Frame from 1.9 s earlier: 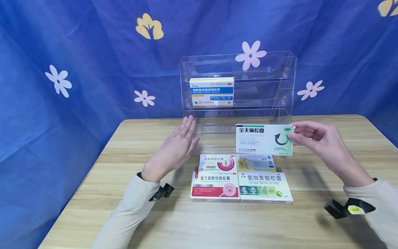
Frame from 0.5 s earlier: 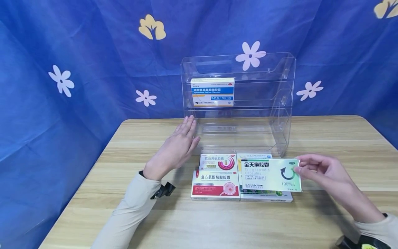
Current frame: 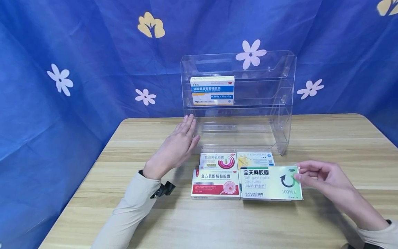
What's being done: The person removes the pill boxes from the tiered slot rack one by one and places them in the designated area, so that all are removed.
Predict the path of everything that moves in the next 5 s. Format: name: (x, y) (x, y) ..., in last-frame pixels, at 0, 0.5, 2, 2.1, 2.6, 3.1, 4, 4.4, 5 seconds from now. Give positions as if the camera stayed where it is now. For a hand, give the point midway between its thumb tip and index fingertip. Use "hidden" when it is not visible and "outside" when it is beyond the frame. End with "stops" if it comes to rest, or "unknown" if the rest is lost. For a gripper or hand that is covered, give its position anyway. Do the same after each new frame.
green and white pill box with circular arrow: (271, 183) (272, 200) (272, 213) (271, 213) stops
right hand: (286, 174) (286, 189) (285, 204) (284, 204) (283, 206) (289, 203) (282, 172) (271, 149) (250, 123)

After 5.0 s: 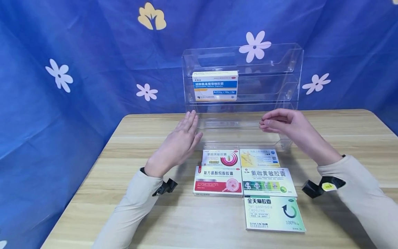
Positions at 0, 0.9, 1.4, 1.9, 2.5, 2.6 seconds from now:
right hand: (254, 120) (245, 97) (234, 86) (225, 82) (224, 80) (226, 78)

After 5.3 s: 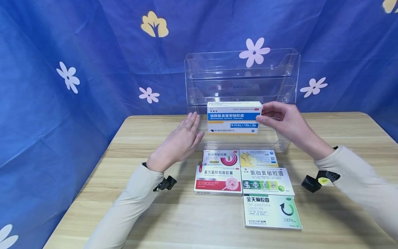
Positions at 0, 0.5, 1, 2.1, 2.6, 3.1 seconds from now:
blue, white and orange pill box: (234, 118) (232, 130) (228, 152) (221, 209) (222, 212) (220, 212)
right hand: (248, 115) (246, 126) (242, 147) (233, 199) stops

